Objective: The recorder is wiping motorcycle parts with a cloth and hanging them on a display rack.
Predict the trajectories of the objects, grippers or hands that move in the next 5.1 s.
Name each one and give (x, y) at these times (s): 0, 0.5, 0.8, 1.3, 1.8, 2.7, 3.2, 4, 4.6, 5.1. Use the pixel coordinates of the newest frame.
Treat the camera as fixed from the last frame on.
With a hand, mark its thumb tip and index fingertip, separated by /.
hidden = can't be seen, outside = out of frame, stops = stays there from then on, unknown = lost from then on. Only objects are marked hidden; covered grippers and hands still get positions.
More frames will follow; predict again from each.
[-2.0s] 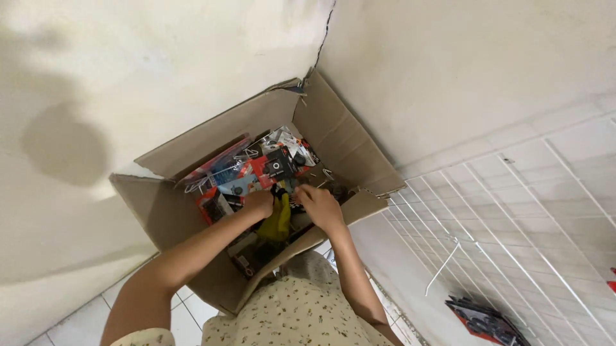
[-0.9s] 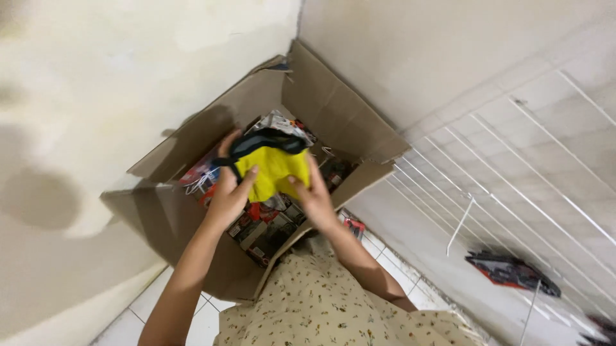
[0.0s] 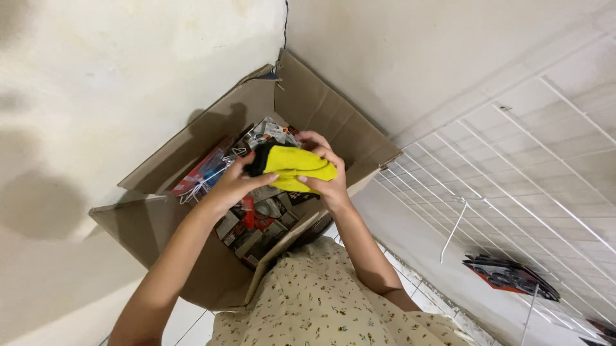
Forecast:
yellow cloth with black trim: (295, 168) (311, 152) (309, 146) (316, 149) (263, 199) (232, 186) (209, 207) (224, 191) (211, 213) (211, 184)
black and red parts package with white back: (269, 157) (269, 157) (274, 155) (273, 153) (245, 176) (203, 214) (194, 191) (191, 215) (197, 195) (177, 187)
left hand: (273, 175)/(264, 160) (260, 176)/(253, 167) (269, 169)/(264, 141) (283, 170)/(267, 134) (235, 174)/(269, 164) (196, 187)/(234, 171) (189, 189)/(230, 174) (191, 190)/(230, 173) (191, 188)/(234, 173) (176, 164)/(210, 143)
right hand: (299, 174)/(304, 162) (313, 145)/(322, 140) (314, 142)/(319, 130) (330, 136)/(328, 128) (262, 203)/(256, 185) (234, 203)/(226, 178) (218, 224)/(200, 198) (230, 206)/(219, 180) (218, 232)/(202, 204) (210, 196)/(205, 165)

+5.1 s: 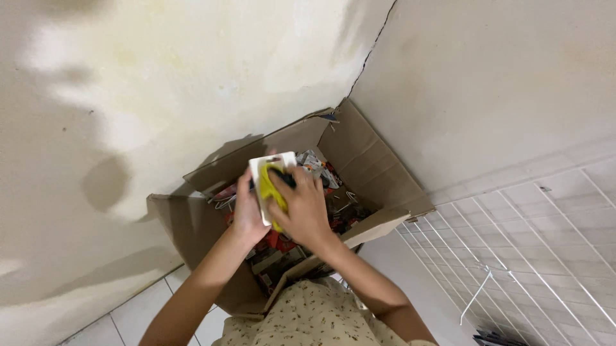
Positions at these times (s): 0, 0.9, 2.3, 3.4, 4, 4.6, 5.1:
yellow cloth with black trim: (274, 190) (273, 191) (330, 183) (291, 206) (297, 198) (298, 203) (302, 204)
black and red parts package with white back: (272, 181) (255, 180) (282, 198) (281, 203) (272, 188) (258, 188) (266, 193)
left hand: (247, 167)/(275, 156) (238, 171)/(266, 161) (279, 195)/(283, 167) (276, 200)/(290, 196) (238, 173)/(272, 160) (221, 179)/(263, 157) (232, 181)/(268, 158)
right hand: (271, 200)/(274, 173) (287, 186)/(282, 163) (353, 165)/(354, 159) (286, 202)/(290, 180) (293, 206)/(295, 182) (289, 209)/(288, 188) (295, 206)/(299, 185)

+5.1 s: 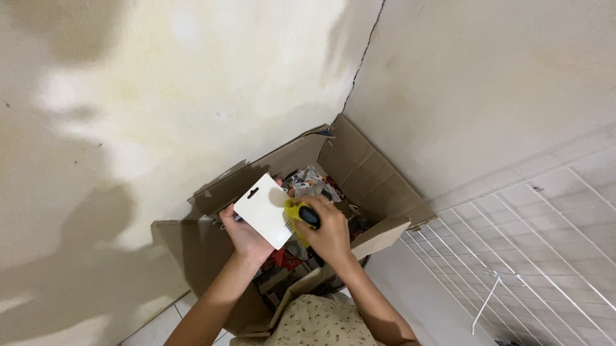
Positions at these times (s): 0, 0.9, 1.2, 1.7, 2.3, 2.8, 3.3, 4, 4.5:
yellow cloth with black trim: (301, 218) (284, 221) (288, 220) (301, 211) (285, 220) (289, 217) (291, 211) (299, 191) (286, 208)
black and red parts package with white back: (267, 210) (284, 201) (296, 212) (290, 224) (292, 217) (297, 224) (292, 234) (286, 214) (279, 201)
left hand: (233, 200)/(267, 176) (258, 196)/(289, 196) (274, 199)/(303, 197) (272, 198)/(302, 197) (268, 199)/(294, 197) (275, 195)/(302, 195) (268, 194)/(303, 194) (258, 187)/(294, 185) (253, 206)/(269, 189)
right hand: (295, 221)/(297, 200) (286, 220)/(285, 205) (288, 221)/(293, 202) (299, 211)/(304, 194) (284, 220)/(289, 200) (288, 220)/(294, 199) (286, 213)/(288, 194) (290, 196)/(291, 173) (284, 209)/(286, 192)

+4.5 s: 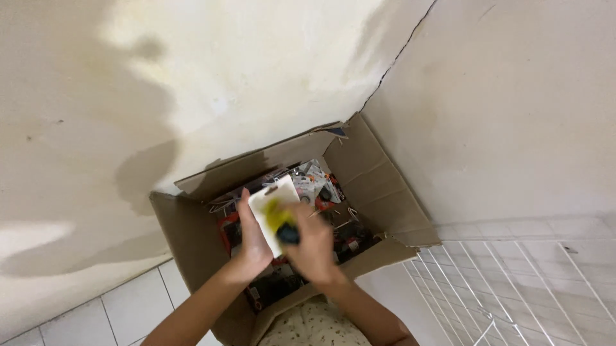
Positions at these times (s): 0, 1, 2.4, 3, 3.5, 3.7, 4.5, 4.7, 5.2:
yellow cloth with black trim: (281, 223) (272, 233) (292, 246) (295, 230) (283, 221) (267, 230) (314, 239) (290, 267) (290, 237)
black and red parts package with white back: (274, 210) (285, 207) (269, 214) (267, 214) (270, 228) (292, 208) (284, 202) (257, 212) (253, 217)
left hand: (245, 210)/(266, 194) (246, 199)/(280, 202) (235, 193)/(274, 180) (230, 195)/(270, 178) (250, 214)/(263, 202) (257, 213)/(278, 209) (231, 197)/(256, 178) (236, 204)/(249, 168) (228, 218)/(261, 168)
right hand: (278, 223)/(283, 207) (274, 222)/(274, 207) (288, 238)/(293, 225) (290, 234)/(293, 215) (278, 220)/(280, 203) (272, 224)/(273, 205) (303, 235)/(312, 215) (281, 261)/(287, 237) (286, 244)/(287, 215)

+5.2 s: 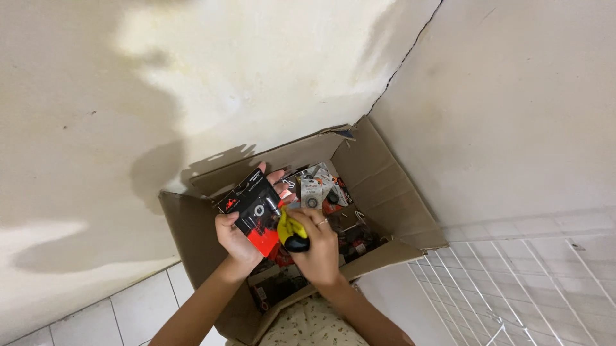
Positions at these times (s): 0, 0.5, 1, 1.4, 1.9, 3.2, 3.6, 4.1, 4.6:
yellow cloth with black trim: (293, 234) (273, 262) (265, 220) (279, 231) (278, 223) (269, 231) (295, 217) (303, 230) (288, 248)
black and red parts package with white back: (257, 211) (258, 209) (266, 231) (276, 223) (276, 236) (279, 212) (268, 222) (263, 214) (272, 219)
left hand: (233, 210)/(266, 165) (226, 204)/(240, 164) (233, 203)/(270, 173) (244, 200)/(282, 181) (251, 204)/(284, 192) (245, 211)/(257, 212) (241, 201)/(277, 184) (225, 196)/(273, 170) (252, 199)/(290, 183)
right hand: (289, 240)/(290, 211) (275, 269)/(272, 242) (265, 224)/(261, 201) (273, 234)/(271, 211) (278, 221)/(275, 203) (276, 230)/(271, 205) (291, 223)/(287, 200) (298, 236)/(294, 213) (295, 255)/(281, 225)

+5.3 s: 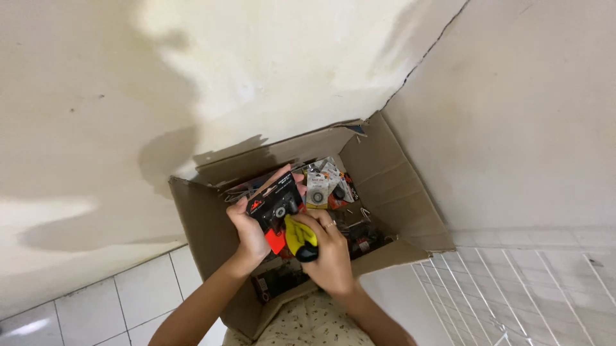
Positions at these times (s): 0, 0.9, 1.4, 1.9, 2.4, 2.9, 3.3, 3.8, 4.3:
yellow cloth with black trim: (301, 238) (303, 243) (275, 260) (287, 238) (280, 210) (282, 218) (304, 224) (286, 238) (288, 240)
black and red parts package with white back: (276, 210) (267, 207) (268, 205) (268, 209) (272, 226) (279, 226) (267, 212) (278, 216) (280, 214)
left hand: (243, 194)/(289, 170) (219, 193)/(265, 161) (226, 194)/(270, 159) (234, 199)/(275, 164) (238, 189)/(277, 174) (257, 200)/(291, 188) (233, 189)/(274, 164) (261, 191)/(297, 181) (260, 188)/(298, 177)
right hand: (300, 251)/(295, 219) (294, 243)/(293, 221) (271, 260)/(272, 239) (279, 240)/(278, 217) (281, 220)/(280, 201) (281, 221)/(283, 202) (295, 222)/(301, 205) (284, 246)/(281, 219) (290, 255)/(284, 217)

